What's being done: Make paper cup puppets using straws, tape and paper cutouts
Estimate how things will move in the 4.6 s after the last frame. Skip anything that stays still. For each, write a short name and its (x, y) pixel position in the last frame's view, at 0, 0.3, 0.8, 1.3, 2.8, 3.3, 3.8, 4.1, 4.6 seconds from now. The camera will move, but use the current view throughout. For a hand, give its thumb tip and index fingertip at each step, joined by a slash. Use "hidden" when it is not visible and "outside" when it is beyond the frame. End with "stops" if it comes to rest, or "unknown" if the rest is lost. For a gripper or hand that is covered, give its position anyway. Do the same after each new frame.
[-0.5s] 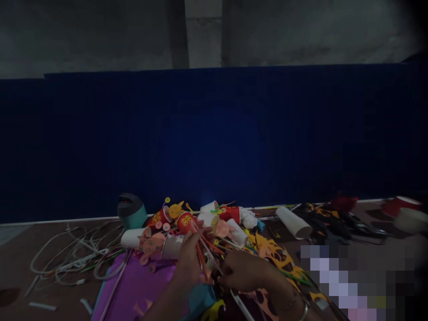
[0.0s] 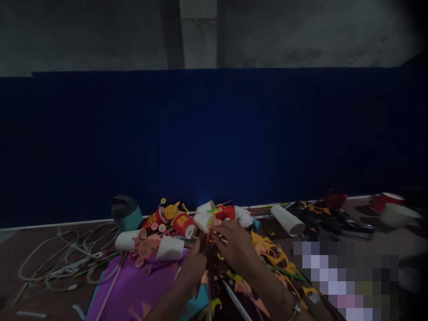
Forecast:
bundle of orange and pink straws: (208, 250) (203, 246) (196, 241) (191, 236) hidden (193, 227) (198, 230) (202, 241) (212, 247)
black-handled scissors: hidden hidden (217, 249) (214, 254) (209, 226) (215, 254) (223, 274) (226, 271) (226, 271)
right hand: (216, 233)/(212, 230) (215, 237)/(214, 241) (223, 265)/(227, 257) (234, 270)/(227, 262) (210, 232)/(213, 239) (228, 271)/(223, 257) (231, 285)/(223, 266) (221, 235)/(214, 224) (223, 239)/(220, 243)

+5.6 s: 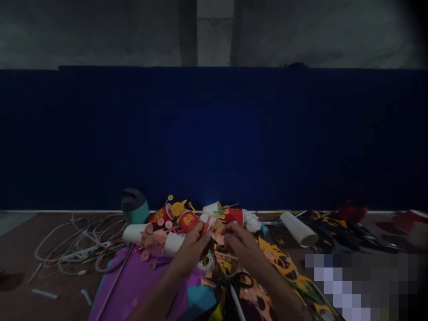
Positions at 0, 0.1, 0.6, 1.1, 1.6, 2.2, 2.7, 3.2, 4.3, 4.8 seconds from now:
bundle of orange and pink straws: (214, 236) (213, 234) (218, 239) (214, 230) (220, 235) (217, 243) (205, 229) (199, 224) (209, 235) (206, 232)
roll of clear tape: (207, 261) (207, 261) (207, 261) (207, 261) (207, 261) (207, 261) (207, 261) (211, 241) (222, 237) (221, 229)
right hand: (226, 239)/(221, 242) (224, 230)/(222, 227) (223, 232)/(225, 235) (224, 228)/(221, 226) (224, 228)/(223, 233) (222, 235)/(219, 231) (220, 247)/(215, 245) (215, 247)/(212, 245) (224, 236)/(225, 248) (228, 236)/(222, 242)

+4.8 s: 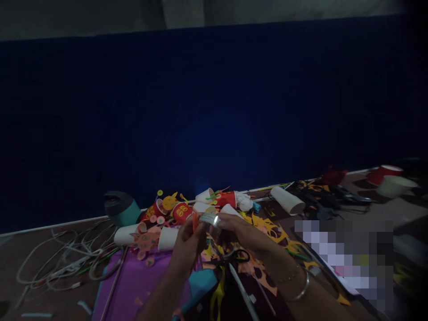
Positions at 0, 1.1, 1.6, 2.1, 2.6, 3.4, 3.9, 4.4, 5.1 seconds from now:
bundle of orange and pink straws: (195, 224) (193, 229) (194, 230) (193, 226) (194, 247) (195, 247) (193, 247) (194, 251) (192, 229)
roll of clear tape: (209, 219) (210, 228) (211, 230) (210, 225) (205, 215) (204, 214) (203, 216) (202, 219) (206, 229)
left hand: (208, 221)/(207, 219) (203, 228)/(206, 217) (202, 230)/(207, 221) (202, 226)/(204, 216) (204, 220)/(200, 225) (204, 224)/(195, 235) (203, 222)/(196, 228) (199, 220)/(194, 235) (205, 228)/(204, 212)
right hand: (218, 224)/(212, 232) (216, 230)/(215, 240) (216, 229)/(213, 239) (218, 232)/(212, 237) (211, 227)/(203, 220) (209, 228)/(201, 221) (205, 229)/(201, 233) (204, 233)/(204, 239) (209, 234)/(206, 241)

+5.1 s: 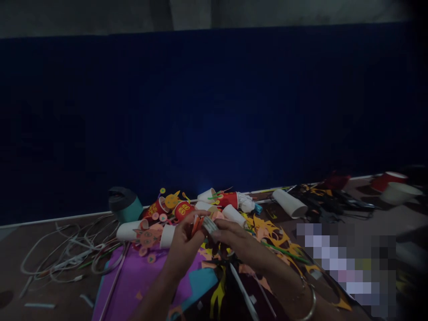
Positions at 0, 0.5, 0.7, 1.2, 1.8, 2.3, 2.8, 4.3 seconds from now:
roll of clear tape: (211, 227) (213, 226) (215, 226) (212, 228) (210, 229) (212, 227) (210, 228) (214, 219)
left hand: (209, 227)/(208, 211) (209, 228)/(211, 217) (209, 229)/(212, 220) (207, 229)/(210, 217) (207, 228)/(211, 219) (207, 228)/(210, 222) (206, 229)/(210, 221) (210, 226)/(207, 232)
right hand: (214, 232)/(210, 239) (221, 233)/(218, 240) (223, 233)/(220, 240) (216, 235)/(212, 243) (217, 237)/(211, 242) (219, 233)/(215, 240) (216, 233)/(212, 245) (219, 235)/(217, 240)

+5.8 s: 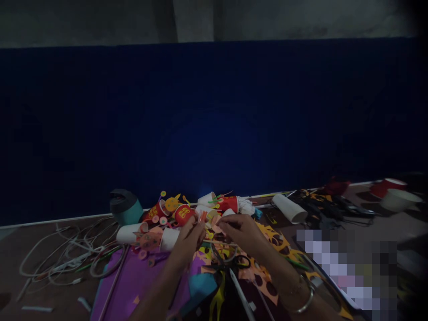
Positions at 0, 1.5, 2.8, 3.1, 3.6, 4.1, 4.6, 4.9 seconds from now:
bundle of orange and pink straws: (201, 220) (211, 226) (210, 230) (210, 227) (211, 227) (212, 231) (209, 233) (209, 230)
left hand: (206, 220)/(205, 225) (216, 225)/(216, 235) (212, 228)/(216, 228) (209, 230)/(216, 225) (211, 233)/(218, 229) (218, 232)/(222, 231) (220, 237)/(220, 233) (214, 229)/(216, 236)
right hand: (221, 223)/(218, 231) (219, 229)/(221, 239) (216, 227)/(212, 233) (214, 225)/(214, 233) (214, 224)/(215, 231) (217, 227)/(216, 222) (218, 226)/(222, 231) (218, 224)/(216, 219)

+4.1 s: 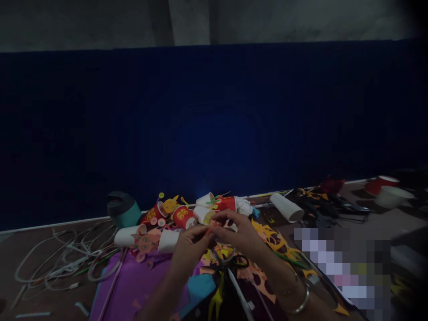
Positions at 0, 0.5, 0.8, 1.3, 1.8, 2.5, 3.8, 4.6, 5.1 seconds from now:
bundle of orange and pink straws: (209, 232) (206, 234) (206, 231) (206, 226) (208, 231) (217, 261) (199, 240) (197, 232) (194, 246)
roll of clear tape: hidden hidden hidden hidden (219, 228) (215, 230) (210, 224) (210, 231) (213, 233)
left hand: (215, 233)/(219, 232) (217, 238)/(217, 234) (211, 230)/(213, 237) (210, 225)/(213, 231) (210, 225)/(209, 234) (225, 250)/(215, 252) (215, 232)/(206, 236) (205, 229)/(207, 225) (206, 227)/(209, 226)
right hand: (214, 228)/(213, 223) (215, 227)/(219, 232) (215, 225)/(213, 220) (217, 230)/(219, 228) (213, 238)/(212, 221) (215, 223)/(212, 215) (212, 233)/(210, 212) (213, 234)/(208, 224) (214, 237)/(207, 228)

